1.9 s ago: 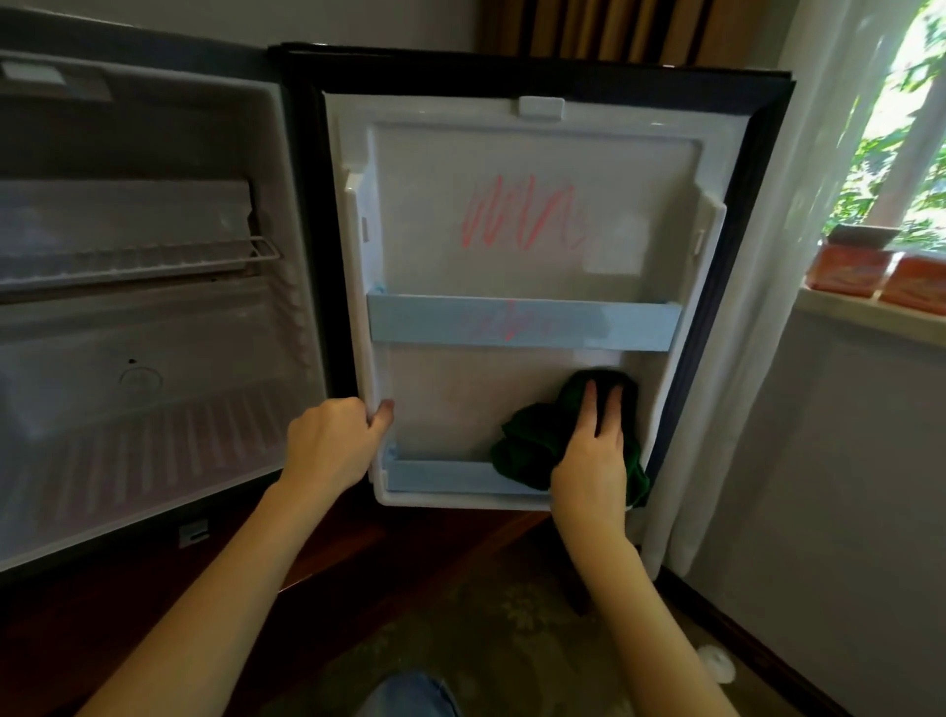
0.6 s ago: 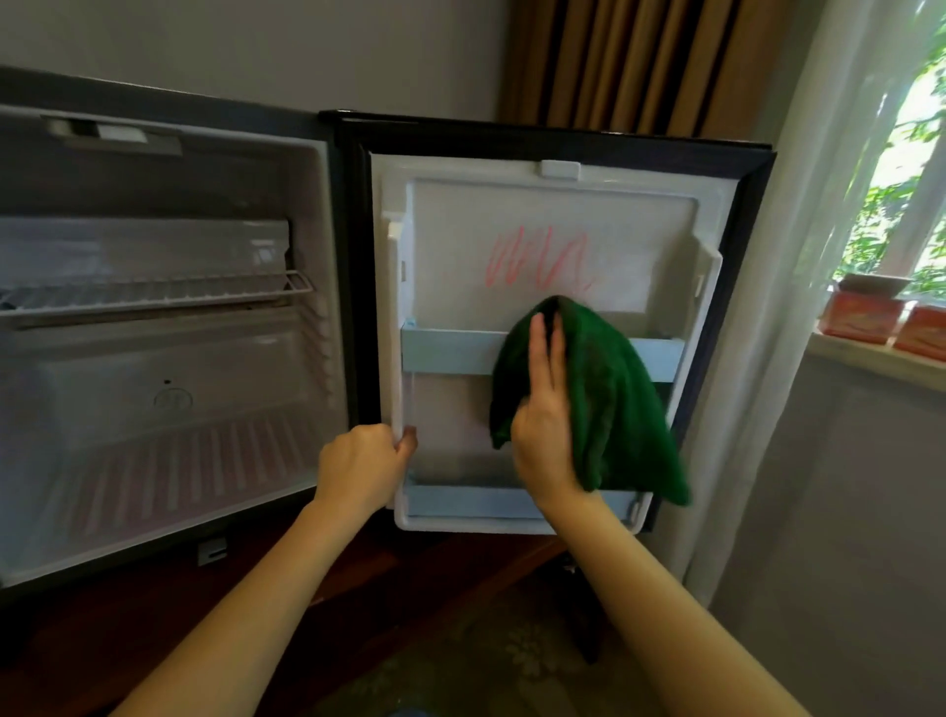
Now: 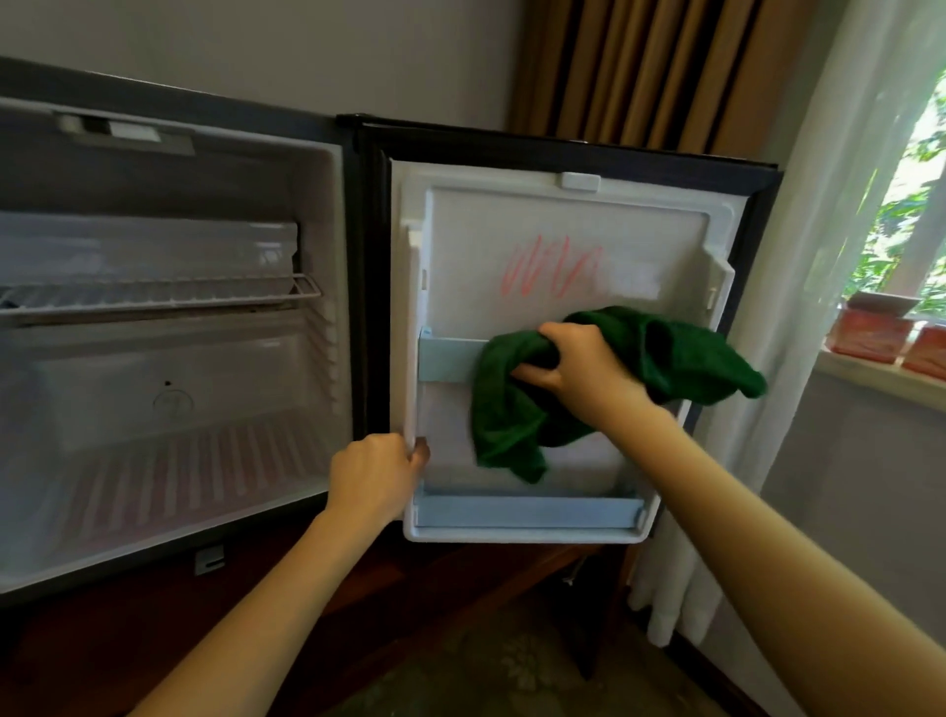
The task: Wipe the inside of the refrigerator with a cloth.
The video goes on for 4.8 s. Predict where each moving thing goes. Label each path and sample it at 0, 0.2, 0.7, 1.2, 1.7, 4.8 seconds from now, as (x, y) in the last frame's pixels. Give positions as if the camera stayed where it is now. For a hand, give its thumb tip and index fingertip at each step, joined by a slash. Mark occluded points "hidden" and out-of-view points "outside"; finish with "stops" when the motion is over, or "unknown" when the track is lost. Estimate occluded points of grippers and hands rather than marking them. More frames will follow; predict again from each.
green cloth: (591, 377) (524, 379) (560, 380) (606, 379) (492, 376) (656, 292)
left hand: (421, 436)/(396, 471) (400, 452)/(394, 478) (407, 444)/(393, 476) (415, 435)/(395, 468) (401, 449)/(396, 476) (422, 431)/(400, 471)
right hand: (509, 367)/(533, 360) (461, 362)/(495, 356) (464, 363)/(505, 361) (536, 373)/(570, 366) (407, 375)/(451, 359) (628, 303)/(615, 233)

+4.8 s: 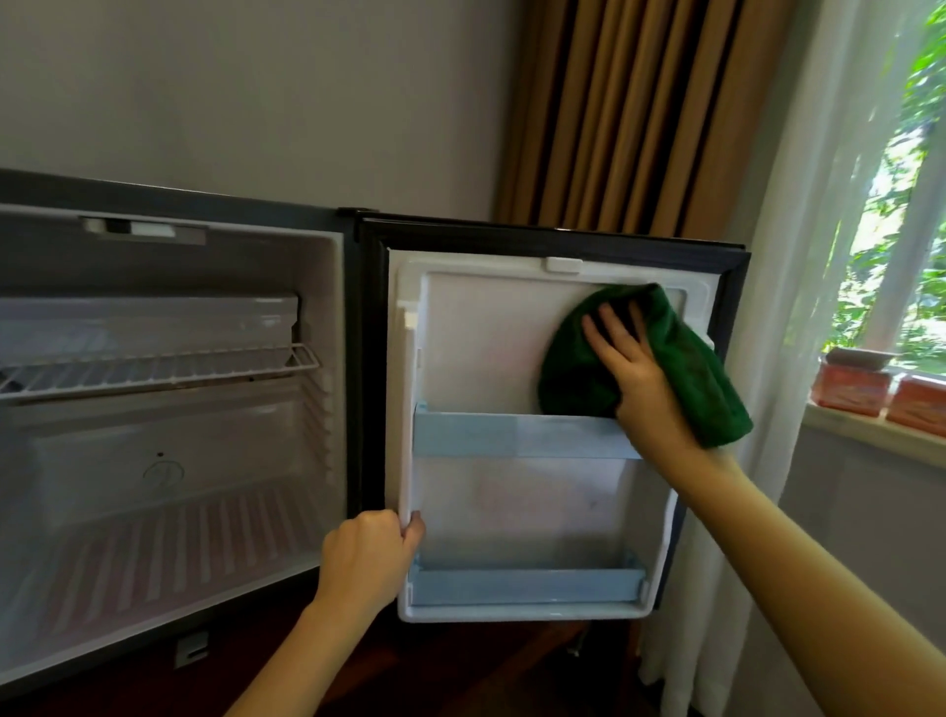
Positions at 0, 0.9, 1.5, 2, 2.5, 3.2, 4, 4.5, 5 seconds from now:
green cloth: (643, 362) (620, 387) (432, 395) (432, 410) (797, 374) (665, 415) outside outside (456, 674)
gray mini fridge door with white lining: (540, 426) (547, 427) (561, 434) (556, 436) (541, 434) (532, 418) (542, 413) (566, 427) (566, 427)
left hand: (419, 504)/(397, 548) (420, 506)/(397, 553) (397, 525)/(386, 553) (408, 508)/(383, 559) (409, 510)/(382, 557) (417, 505)/(396, 555) (425, 508)/(385, 551) outside/(477, 665) (421, 649)/(435, 594)
right hand: (618, 371)/(601, 309) (604, 394)/(591, 330) (384, 386)/(402, 301) (440, 386)/(422, 348) (736, 419)/(759, 390) (694, 413)/(700, 405) (680, 634)/(675, 636) (493, 688)/(458, 608) (505, 687)/(465, 632)

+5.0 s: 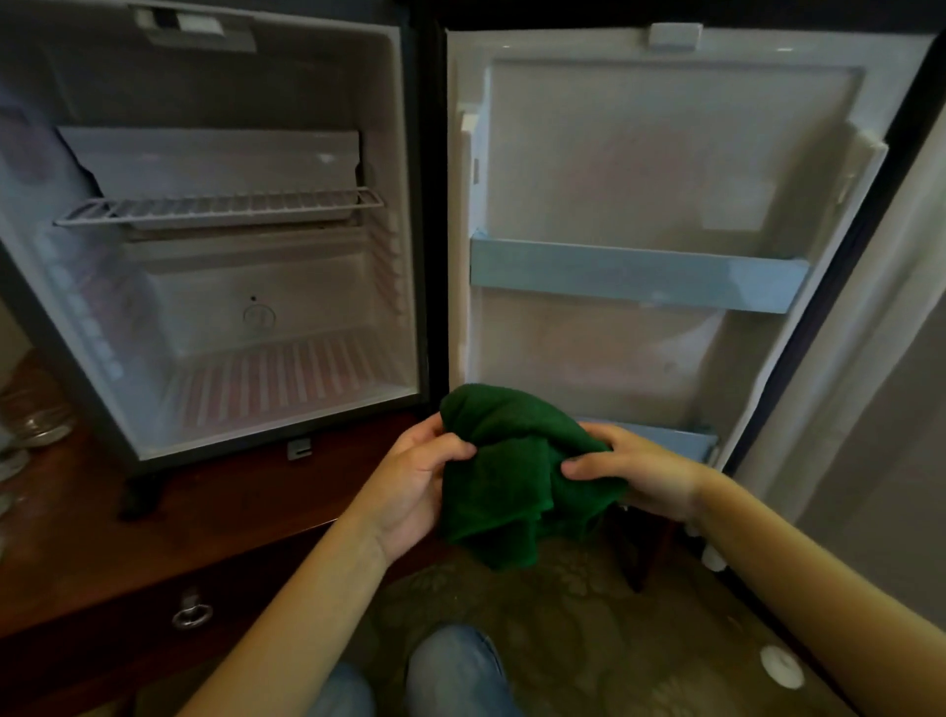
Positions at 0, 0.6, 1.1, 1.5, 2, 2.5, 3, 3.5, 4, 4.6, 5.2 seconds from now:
green cloth: (514, 470) (529, 492) (512, 501) (530, 507) (526, 516) (415, 373) (455, 365) (447, 391) (495, 456) (604, 492) (641, 497)
gray mini fridge door with white lining: (650, 248) (650, 248) (650, 248) (650, 248) (650, 248) (649, 255) (642, 258) (636, 265) (634, 256) stops
left hand: (483, 446)/(497, 409) (477, 422)/(499, 443) (513, 465)/(525, 458) (518, 453)/(517, 423) (492, 424)/(493, 430) (447, 315)/(432, 299) (485, 355)/(423, 323) (469, 363)/(434, 354) (506, 445)/(492, 428) (629, 514)/(655, 484) (647, 529)/(673, 494)
right hand: (560, 480)/(524, 443) (584, 483)/(548, 419) (586, 469)/(553, 442) (587, 497)/(570, 466) (531, 464)/(508, 456) (584, 435)/(576, 412) (576, 438)/(567, 417) (562, 454)/(562, 435) (614, 406)/(581, 396) (613, 398)/(581, 409) (609, 399)/(577, 410)

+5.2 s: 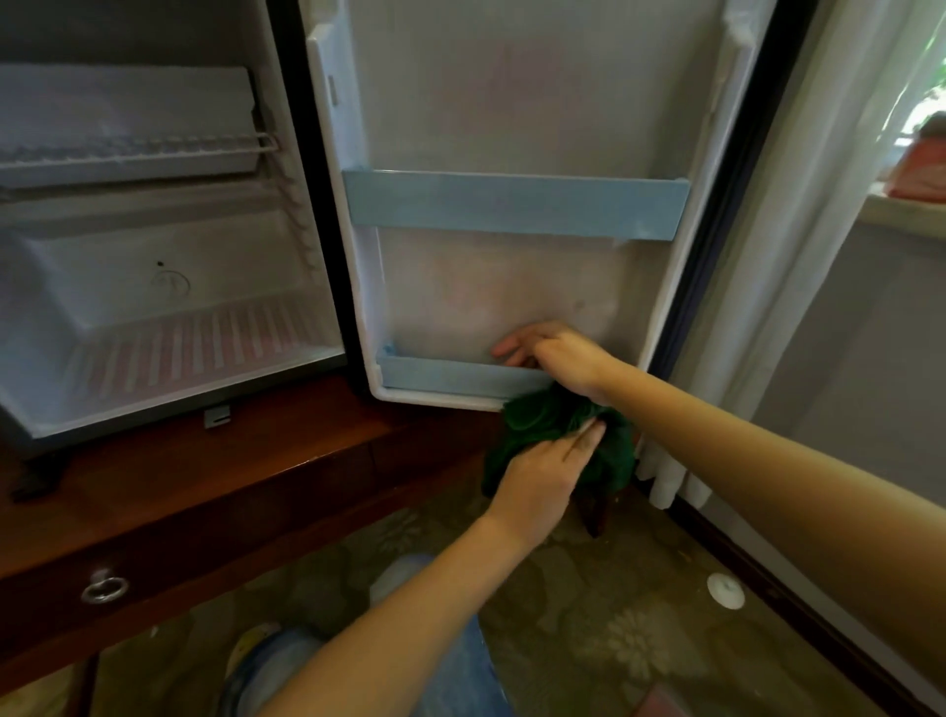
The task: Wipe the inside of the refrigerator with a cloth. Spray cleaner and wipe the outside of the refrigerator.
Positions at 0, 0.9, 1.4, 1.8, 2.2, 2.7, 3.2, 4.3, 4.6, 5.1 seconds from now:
green cloth: (559, 436) (276, 460) outside outside outside outside outside (362, 398) (359, 390) (210, 458)
gray mini fridge door with white lining: (529, 180) (468, 254) (369, 304) (158, 341) (81, 259) (148, 201) (175, 192) (111, 199) stops
yellow-green spray bottle: hidden hidden (523, 328) (523, 328) (523, 328) hidden hidden (517, 284) (521, 287) (379, 328)
left hand: (563, 466)/(590, 430) (122, 437)/(251, 392) outside outside unknown
right hand: (524, 341)/(492, 355) (412, 542)/(340, 474) (385, 563)/(292, 519) (126, 566)/outside outside outside outside (497, 263)/(543, 238) (505, 259)/(522, 231) (329, 283)/(301, 244)

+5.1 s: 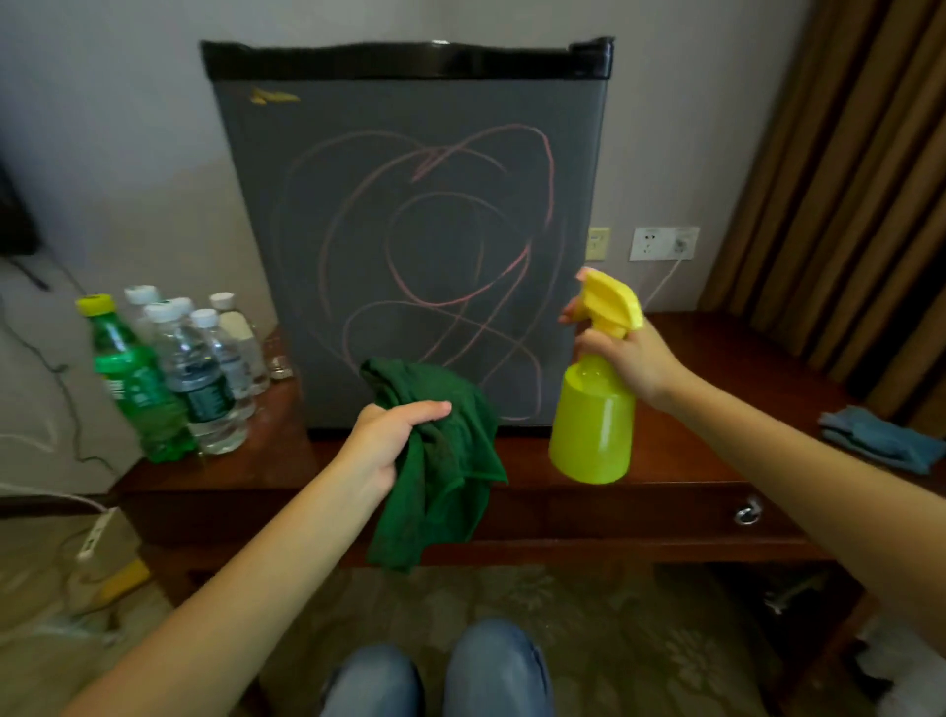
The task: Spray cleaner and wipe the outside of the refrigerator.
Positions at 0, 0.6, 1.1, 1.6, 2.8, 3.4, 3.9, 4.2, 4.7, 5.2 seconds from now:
green cloth: (436, 455) (210, 463) (259, 478) (359, 480) (477, 414) (550, 105) (499, 164) (484, 267) (416, 122) (359, 141)
yellow-green spray bottle: (596, 392) (526, 349) (554, 486) (665, 427) (658, 402) stops
left hand: (444, 408)/(435, 409) (238, 410)/(226, 403) (284, 428)/(270, 421) (390, 436)/(379, 423) (478, 356)/(475, 357) (247, 253)/(235, 249) (260, 259)/(272, 267) (263, 268)/(275, 266) (246, 266)/(275, 273) (242, 255)/(273, 272)
right hand: (560, 344)/(548, 309) (504, 277)/(499, 274) (499, 417)/(495, 413) (654, 372)/(659, 342) (487, 376)/(453, 386) (529, 166)/(501, 73) (492, 200)/(451, 140) (477, 318)/(428, 270) (406, 170)/(361, 91) (360, 162)/(304, 102)

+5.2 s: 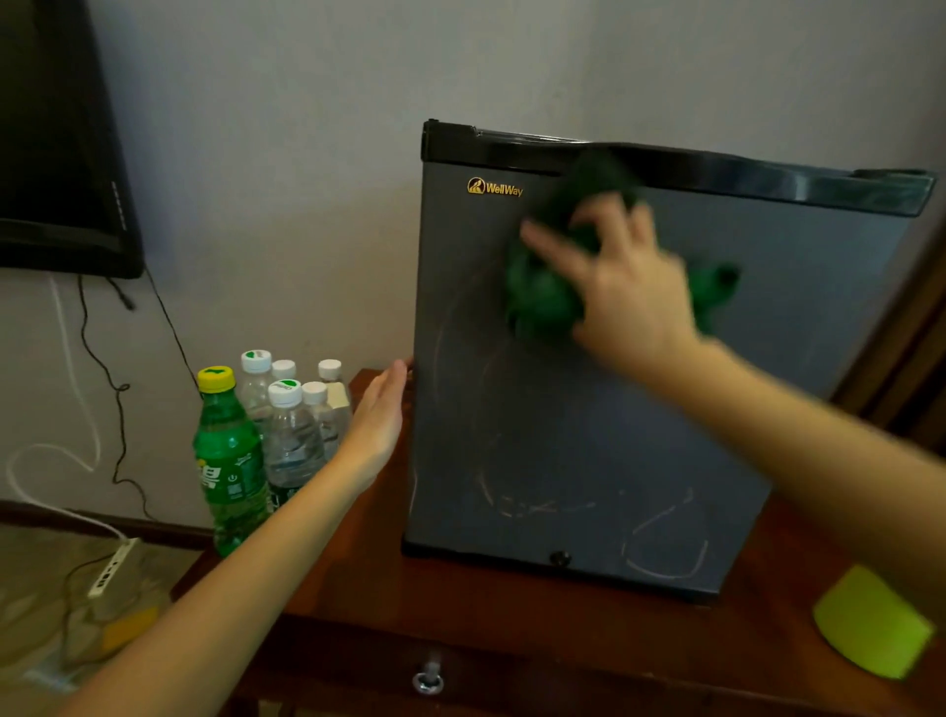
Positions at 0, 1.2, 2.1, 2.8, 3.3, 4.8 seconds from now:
green cloth: (588, 254) (475, 486) (516, 574) (547, 546) (517, 563) (642, 630)
left hand: (403, 353)/(412, 360) (351, 385)/(397, 397) (392, 490)/(400, 506) (408, 526)/(408, 544) (399, 530)/(407, 540) (454, 570)/(472, 570)
right hand: (578, 275)/(536, 204) (439, 510)/(403, 466) (495, 612)/(455, 561) (543, 562)/(495, 498) (497, 586)/(458, 550) (633, 655)/(588, 590)

